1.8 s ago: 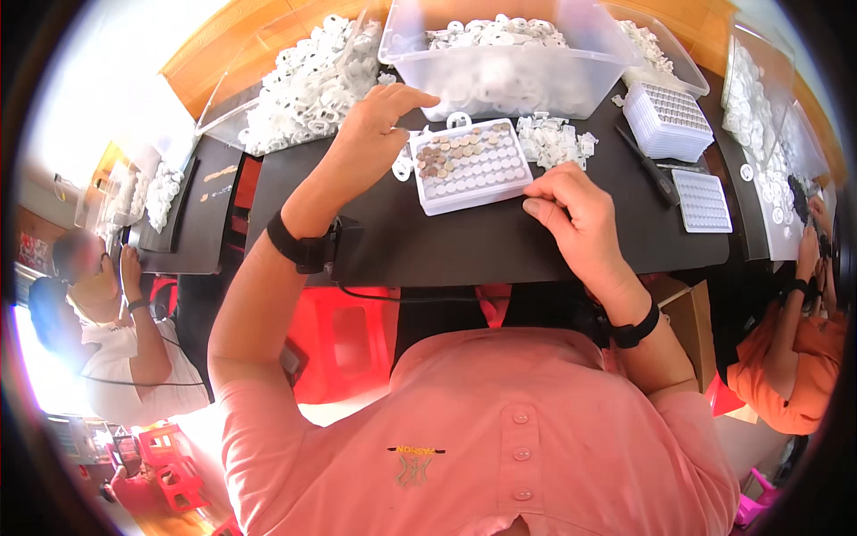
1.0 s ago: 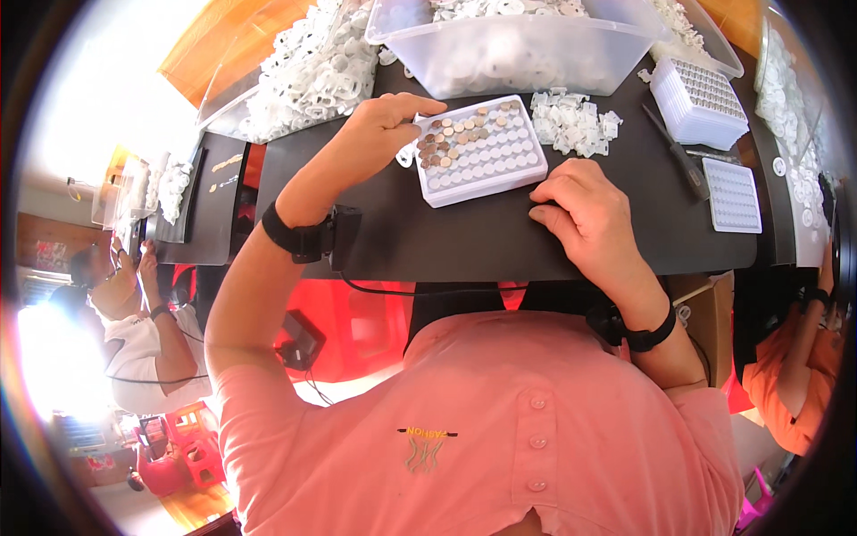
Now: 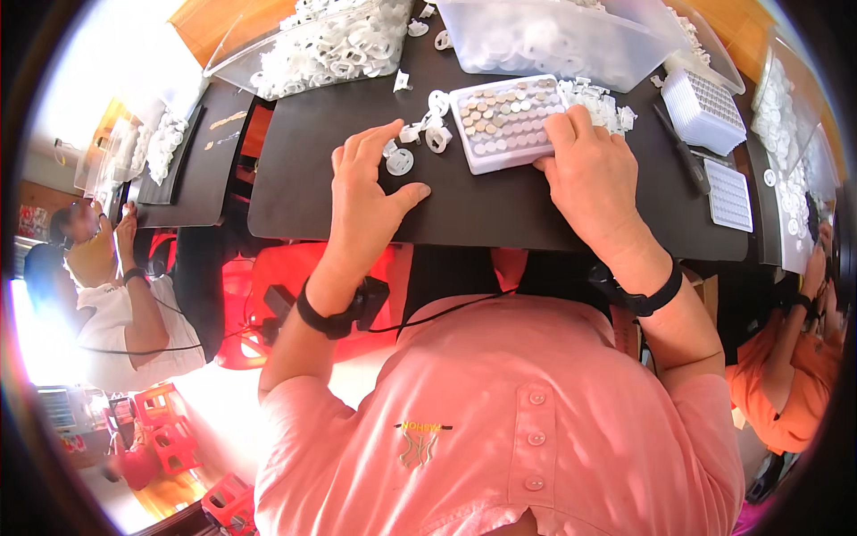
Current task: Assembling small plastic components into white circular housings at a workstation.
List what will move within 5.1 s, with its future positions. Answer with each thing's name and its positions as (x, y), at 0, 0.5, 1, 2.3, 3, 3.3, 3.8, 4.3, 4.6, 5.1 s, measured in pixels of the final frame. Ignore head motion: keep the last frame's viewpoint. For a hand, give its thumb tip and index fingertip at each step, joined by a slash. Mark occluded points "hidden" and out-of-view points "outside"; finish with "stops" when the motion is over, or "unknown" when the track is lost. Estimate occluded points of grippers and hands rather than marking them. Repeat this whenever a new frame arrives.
white tray of button batteries: (510, 123) (517, 109) (520, 111) (520, 111) (520, 111) (513, 110) (521, 110) (546, 147) (561, 164) (561, 164)
white round LED housing: (437, 138) (437, 138) (437, 138) (496, 175) (487, 172) (539, 188) (469, 154) (475, 180) (492, 171) (555, 208)
white round LED housing: (399, 162) (431, 166) (439, 160) hidden (431, 153) stops
left hand: (414, 187)/(398, 127) (419, 177)/(400, 140) (441, 168)/(430, 152) (482, 168)/(502, 164) (462, 168)/(484, 163) (514, 173)/(536, 167) (455, 150)/(468, 138) (465, 180)/(473, 153) (475, 171)/(484, 139) (547, 195)/(560, 178)
right hand: (555, 152)/(559, 138) (551, 165)/(561, 146) (540, 203)/(554, 203) (513, 198)/(515, 167) (529, 178)/(520, 164) (560, 147)/(555, 134) (562, 151)/(559, 133) (581, 189)/(579, 173) (615, 141)/(612, 130) (589, 127)/(587, 123)

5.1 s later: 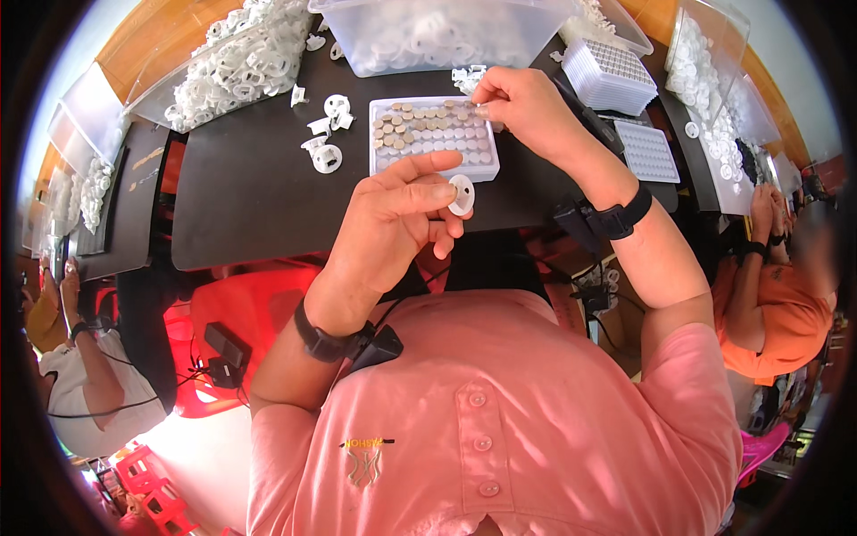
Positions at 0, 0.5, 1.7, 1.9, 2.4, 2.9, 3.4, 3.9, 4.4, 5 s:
white round LED housing: (461, 194) (418, 131) (423, 171) (421, 177) (397, 198) (437, 234) (462, 207) (455, 194) (455, 186) (442, 187)
small silver button battery: (478, 106) (392, 253) (427, 174) (425, 179) (399, 200) (438, 237) (462, 211) (457, 198) (456, 190) hidden
small silver button battery: hidden hidden hidden hidden hidden hidden hidden (475, 106) (460, 154) (450, 186)
left hand: (441, 178)/(457, 161) (392, 134)/(408, 117) (404, 173)/(418, 151) (403, 180)/(415, 157) (364, 201)/(387, 181) (406, 235)/(435, 215) (435, 202)/(461, 188) (431, 186)/(458, 176) (431, 178)/(455, 171) (423, 186)/(435, 172)
right hand: (485, 108)/(483, 105) (410, 247)/(404, 243) (452, 171)/(445, 168) (438, 181)/(443, 179) (514, 396)/(464, 377) (538, 101)/(526, 89) (483, 100)/(470, 96) (489, 105)/(484, 97) (471, 153)/(476, 147) (463, 189)/(469, 188)

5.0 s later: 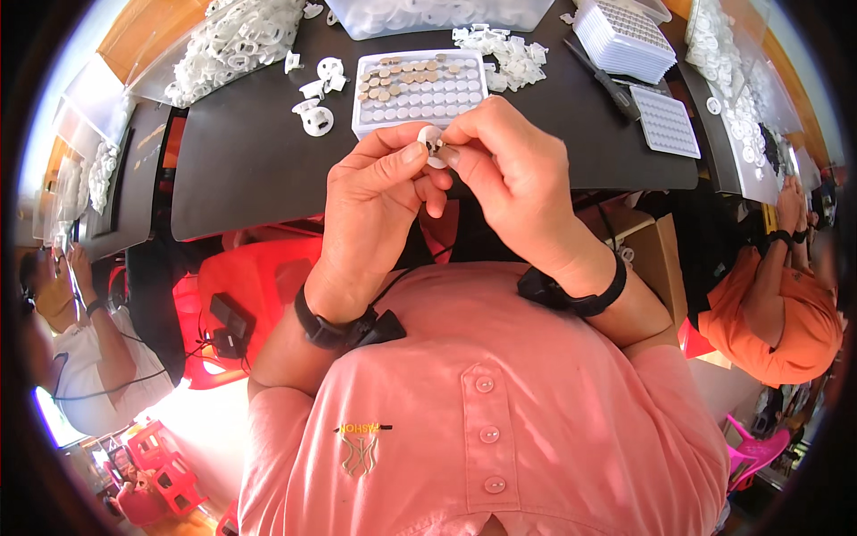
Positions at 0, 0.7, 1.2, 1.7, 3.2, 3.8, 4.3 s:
white round LED housing: (434, 146) (425, 161) (424, 161) (385, 147) (429, 140) (433, 150) (415, 153)
small silver button battery: (441, 143) (429, 160) (427, 160) (388, 146) hidden hidden hidden
left hand: (412, 144)/(427, 130) (405, 159)/(423, 147) (404, 164)/(422, 145) (368, 156)/(383, 132) (433, 157)/(434, 125) (448, 170)/(440, 134) (416, 168)/(416, 133)
right hand: (456, 148)/(461, 146) (442, 161)/(454, 162) (434, 157)/(447, 153) (476, 139)/(471, 124) (440, 138)/(449, 138) (451, 143)/(459, 140) (467, 111)/(457, 92)

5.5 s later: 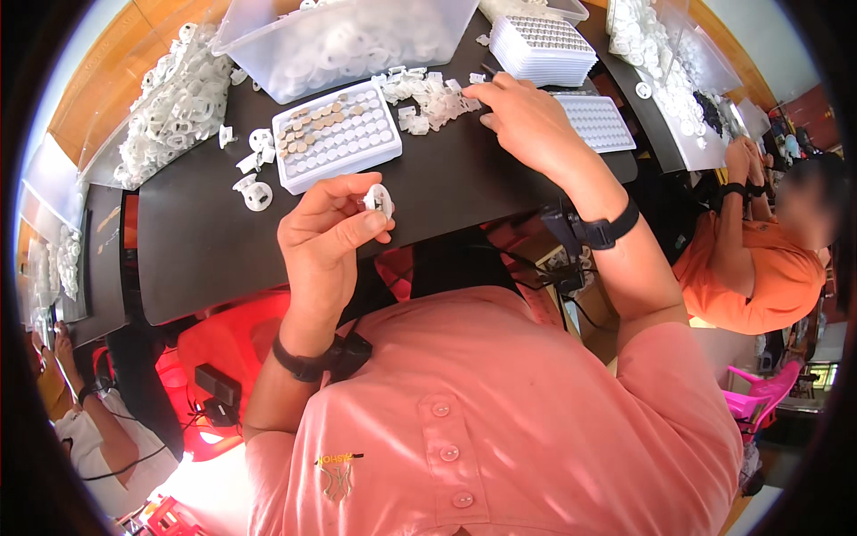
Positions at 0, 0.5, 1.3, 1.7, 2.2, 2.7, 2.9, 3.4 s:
white round LED housing: (379, 202) (372, 209) (354, 196) (342, 187) stops
small translucent plastic cover: (470, 102) (478, 111) (487, 125) (492, 127) (343, 183) stops
left hand: (371, 213)/(370, 177) (376, 225)/(368, 184) (339, 206)/(354, 171) (318, 198)/(339, 164) (313, 190)/(336, 164) (318, 189)/(342, 166) stops
right hand: (492, 117)/(475, 92) (494, 110)/(487, 100) (493, 122)/(493, 113) (496, 125)/(500, 122) (351, 183)/(356, 183) (348, 180)/(359, 184) (351, 182)/(364, 184) (341, 190)/(341, 172)

